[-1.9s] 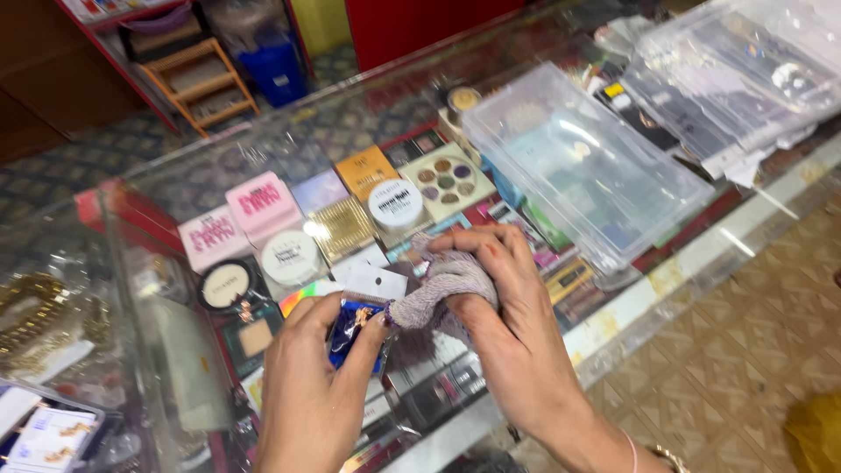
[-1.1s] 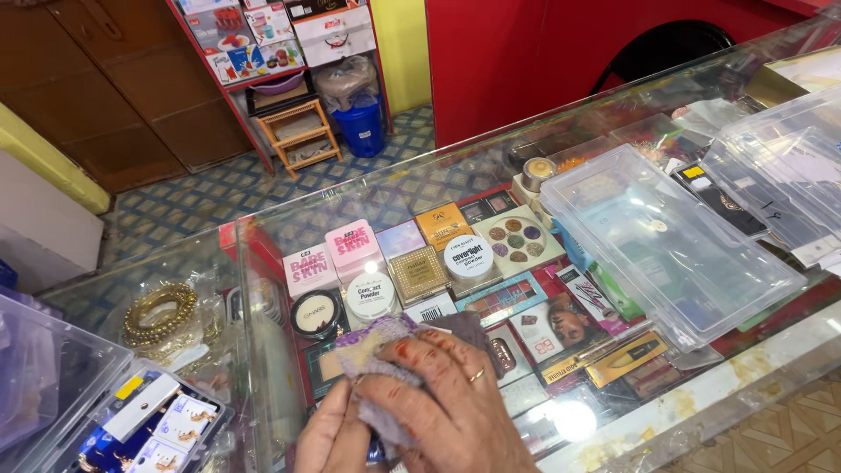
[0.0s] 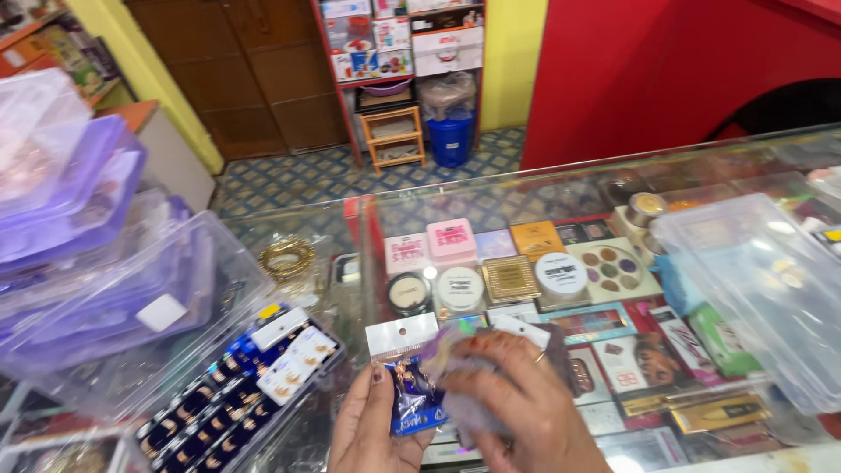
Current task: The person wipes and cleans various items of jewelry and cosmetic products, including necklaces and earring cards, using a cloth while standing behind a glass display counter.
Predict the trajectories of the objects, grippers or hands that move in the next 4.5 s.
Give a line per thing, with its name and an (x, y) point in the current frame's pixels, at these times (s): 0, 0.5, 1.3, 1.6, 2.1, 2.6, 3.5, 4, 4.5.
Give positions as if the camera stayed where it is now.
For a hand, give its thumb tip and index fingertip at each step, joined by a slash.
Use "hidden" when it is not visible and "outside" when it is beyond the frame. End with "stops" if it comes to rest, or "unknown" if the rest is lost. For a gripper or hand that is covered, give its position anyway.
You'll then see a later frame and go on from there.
lilac cleaning cloth: (463, 381) (340, 391) (275, 387) (268, 399) (307, 371) (484, 333) (349, 345) (245, 351) (181, 369)
blue earring card packet: (410, 376) (225, 408) (245, 418) (252, 415) (230, 401) (230, 416) stops
small gold earring: hidden hidden hidden hidden hidden hidden (297, 340) (197, 376) hidden
left hand: (378, 369)/(403, 348) (220, 430)/(209, 360) (212, 435)/(204, 401) (220, 441)/(211, 400) (243, 395)/(239, 359) (431, 335)/(428, 312) (294, 344)/(286, 332) (194, 381)/(192, 369) (119, 377)/(103, 357)
right hand: (481, 423)/(455, 381) (358, 405)/(330, 368) (295, 394)/(260, 370) (278, 406)/(254, 379) (320, 376)/(306, 347) (504, 345)/(476, 312) (382, 362)/(333, 334) (273, 363)/(235, 331) (218, 374)/(166, 351)

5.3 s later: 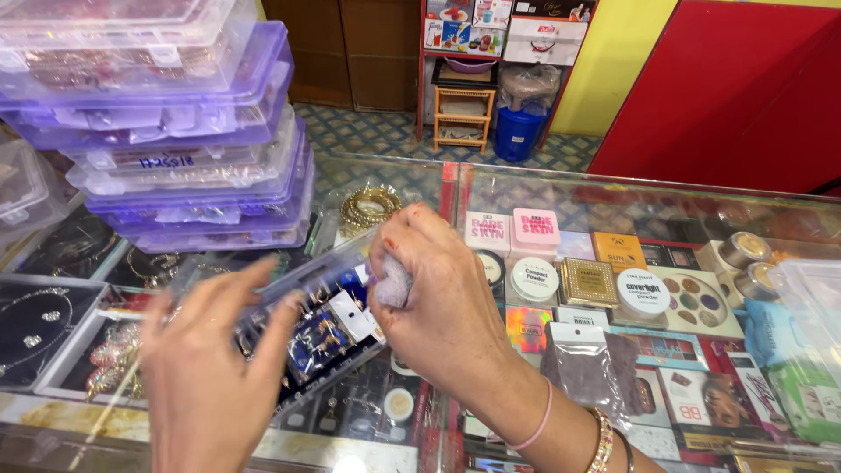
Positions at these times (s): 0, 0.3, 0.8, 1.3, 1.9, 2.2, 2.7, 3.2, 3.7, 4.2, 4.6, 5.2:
lilac cleaning cloth: (392, 282) (408, 305) (423, 333) (421, 353) (425, 332) (333, 290) (271, 296) (304, 267) (340, 297) (287, 333) (362, 291) (368, 301)
clear plastic box of earring cards: (313, 328) (314, 322) (313, 320) (320, 318) (323, 321) (307, 324) (343, 306) (322, 320) (314, 321) (333, 313) (316, 321) (327, 254)
left hand: (289, 300)/(269, 267) (346, 364)/(343, 321) (314, 406)/(335, 330) (314, 412)/(348, 335) (313, 354)/(316, 322) (262, 323)/(259, 281) (260, 314)/(213, 278) (266, 320)/(202, 272) (283, 320)/(239, 277) (292, 349)/(248, 292) (343, 404)/(293, 290) (322, 322)/(337, 300)
right hand: (381, 289)/(380, 263) (419, 315)/(382, 291) (439, 333)/(398, 325) (429, 334)/(411, 322) (425, 349)/(406, 311) (339, 283)/(331, 258) (272, 359)/(255, 305) (306, 305)/(306, 259) (351, 324)/(338, 281) (285, 389)/(288, 349) (381, 310)/(360, 267) (367, 347)/(388, 265)

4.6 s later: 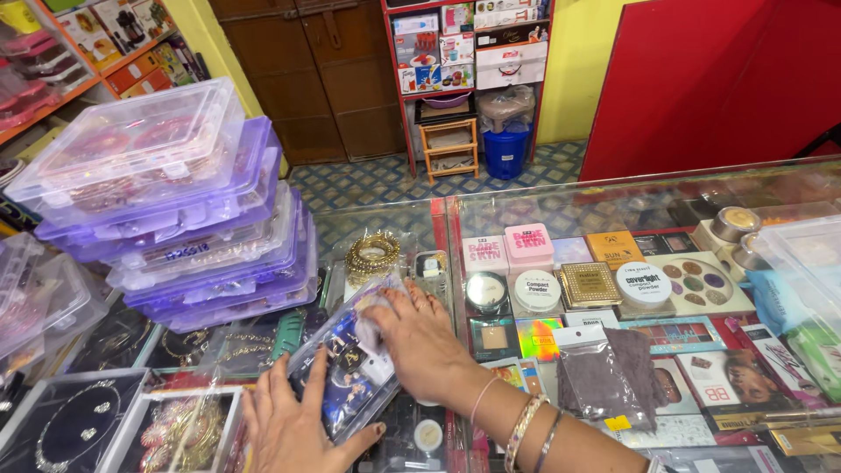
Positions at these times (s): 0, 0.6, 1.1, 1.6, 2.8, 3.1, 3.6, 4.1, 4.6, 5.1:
lilac cleaning cloth: (373, 331) (372, 337) (419, 305) (293, 169) (195, 120) (148, 76) (312, 174) (771, 282) outside outside
clear plastic box of earring cards: (344, 368) (344, 305) (373, 314) (95, 194) (79, 129) (101, 98) hidden hidden hidden hidden
empty clear plastic box: (804, 269) (804, 269) (804, 269) (804, 269) (804, 269) (804, 269) (804, 269) (804, 269) (733, 333) (761, 329)
left hand: (378, 433)/(317, 343) (347, 366)/(358, 345) (337, 375)/(342, 326) (60, 326)/(86, 180) (18, 206)/(107, 112) (160, 225)/(221, 144) (256, 229)/(302, 126) (562, 352)/(599, 281) (767, 406)/(780, 325) outside/(800, 325)
right hand: (393, 344)/(368, 311) (376, 372)/(383, 305) (388, 321)/(436, 261) (221, 210)/(243, 107) (147, 135)/(164, 83) (116, 106)/(143, 25) (249, 207)/(308, 104) (711, 307)/(761, 223) outside outside

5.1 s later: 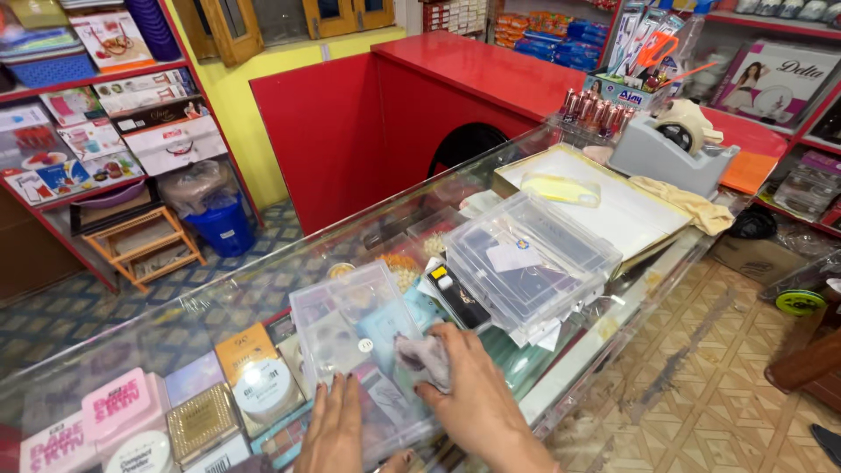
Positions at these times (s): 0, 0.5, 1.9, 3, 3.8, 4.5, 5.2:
lilac cleaning cloth: (423, 360) (402, 338) (328, 346) outside (315, 458) outside (306, 435)
empty clear plastic box: (368, 357) (343, 346) (329, 390) (320, 411) (344, 417) (340, 423) (300, 421)
left hand: (405, 450)/(348, 365) (388, 441)/(347, 351) (321, 435)/(287, 378) (273, 453)/(272, 406) (282, 423)/(279, 408) (288, 441)/(276, 407) (270, 445)/(240, 412)
right hand: (419, 393)/(429, 330) (388, 372)/(404, 320) (351, 377)/(335, 330) outside (348, 466)/(317, 447) outside (340, 447)/(309, 427)

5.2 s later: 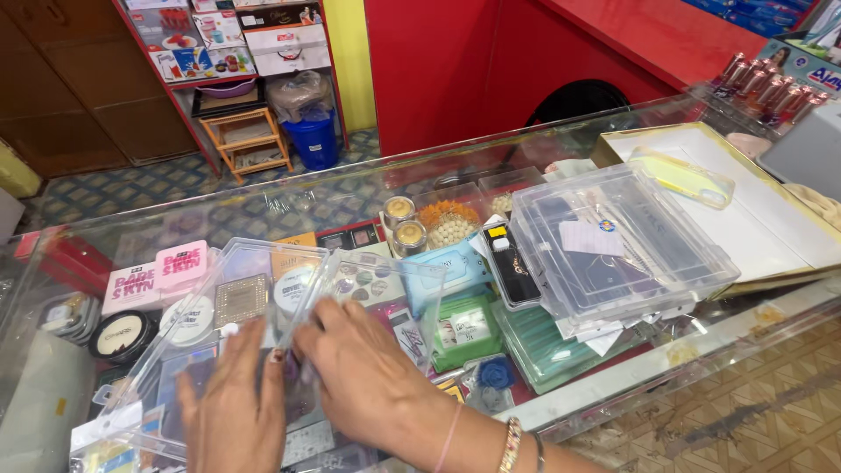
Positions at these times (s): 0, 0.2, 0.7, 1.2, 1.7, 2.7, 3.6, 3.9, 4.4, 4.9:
lilac cleaning cloth: (302, 361) (216, 294) (229, 282) (244, 272) (190, 363) (227, 375) (301, 389) (300, 417) (350, 406) (326, 380)
empty clear plastic box: (289, 348) (279, 355) (282, 353) (283, 345) (275, 352) (291, 342) (283, 345) (281, 342) (279, 336) (249, 341)
left hand: (274, 357)/(256, 317) (304, 404)/(194, 345) (305, 407)/(161, 340) (300, 410)/(137, 351) (299, 412)/(130, 351) (294, 416)/(144, 336) (279, 351)/(287, 317) (280, 350)/(287, 316) (275, 360)/(265, 317) (218, 401)/(156, 353)
right hand: (332, 385)/(308, 355) (248, 327)/(229, 291) (227, 340)/(208, 301) (274, 327)/(248, 279) (223, 405)/(192, 401) (251, 346)/(245, 360) (296, 463)/(299, 453) (326, 465)/(315, 452) (372, 383)/(378, 389) (349, 364)/(354, 372)

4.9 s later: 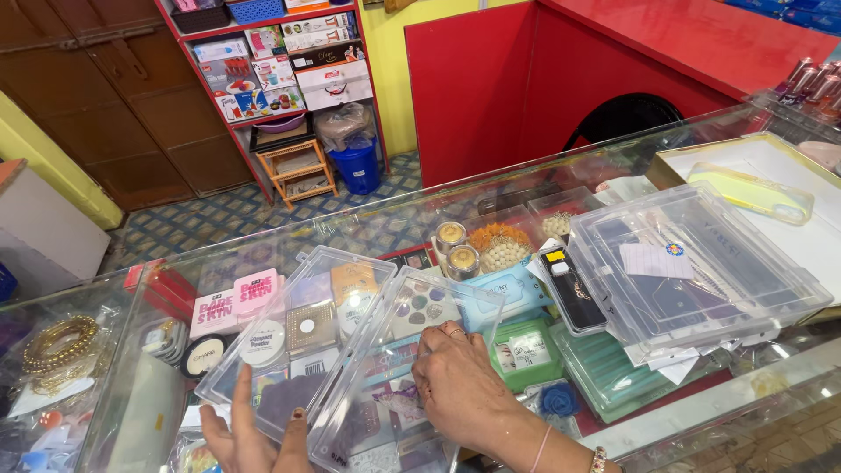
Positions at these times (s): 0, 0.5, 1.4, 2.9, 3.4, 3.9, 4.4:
lilac cleaning cloth: (401, 401) (452, 351) (399, 265) (477, 245) (417, 320) (461, 301) (725, 225)
empty clear plastic box: (339, 361) (346, 356) (400, 347) (374, 344) (334, 336) (399, 309) (399, 309)
left hand: (295, 418)/(243, 372) (280, 379)/(216, 348) (337, 389)/(320, 353) (197, 337)/(142, 333) (205, 327)/(170, 326) (265, 317)/(215, 306) (615, 285)/(549, 247)
right hand: (422, 385)/(427, 393) (454, 321)/(448, 332) (394, 309)/(387, 274) (504, 261)/(486, 238) (446, 337)/(426, 325) (485, 304)/(470, 296) (720, 254)/(758, 204)

